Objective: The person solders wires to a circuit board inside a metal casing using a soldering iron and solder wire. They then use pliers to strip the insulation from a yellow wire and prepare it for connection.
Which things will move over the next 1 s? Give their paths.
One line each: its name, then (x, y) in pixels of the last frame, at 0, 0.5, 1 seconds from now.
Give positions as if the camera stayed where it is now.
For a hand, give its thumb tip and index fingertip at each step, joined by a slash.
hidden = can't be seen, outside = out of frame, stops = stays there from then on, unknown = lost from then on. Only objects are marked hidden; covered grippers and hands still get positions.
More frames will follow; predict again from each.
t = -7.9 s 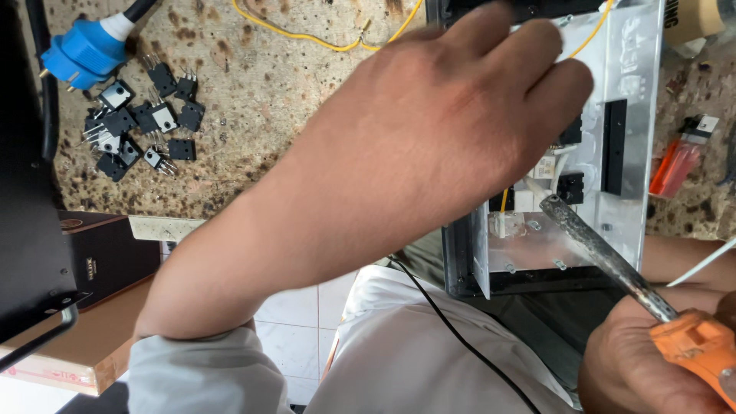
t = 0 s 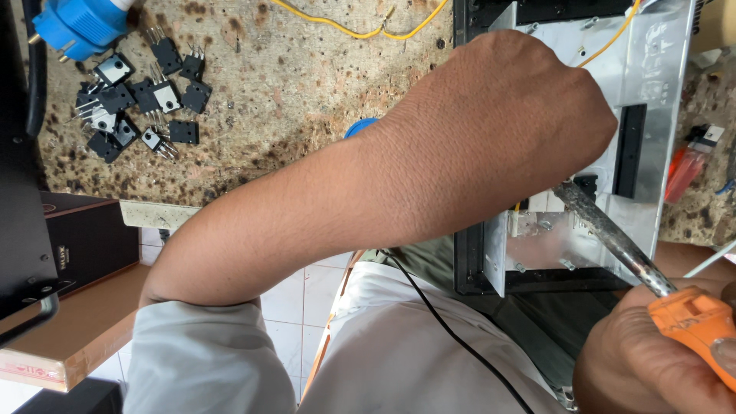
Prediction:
right hand: (703, 319)/(735, 355) (677, 317)/(720, 343) (597, 367)/(612, 396)

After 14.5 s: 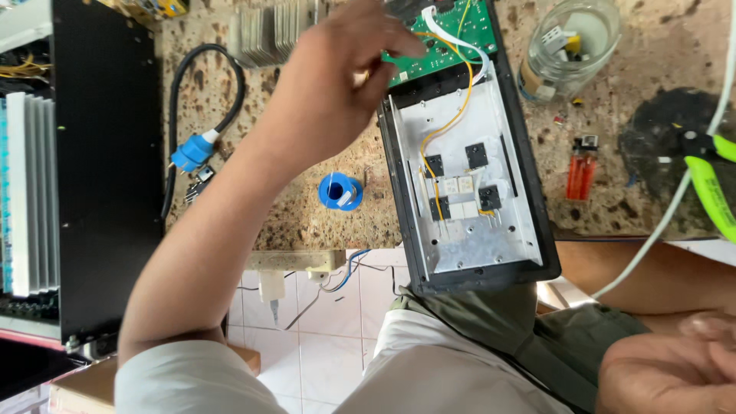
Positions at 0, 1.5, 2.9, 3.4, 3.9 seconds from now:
orange-handled soldering iron: hidden (253, 95) (250, 139) stops
green-handled pliers: (707, 167) (707, 167) hidden hidden (524, 154)
left hand: (384, 69)/(419, 62) (260, 127)/(259, 134) (346, 201)/(355, 191) (338, 202)/(346, 188) (332, 200)/(342, 185)
right hand: outside/(709, 358) outside/(444, 394) unknown

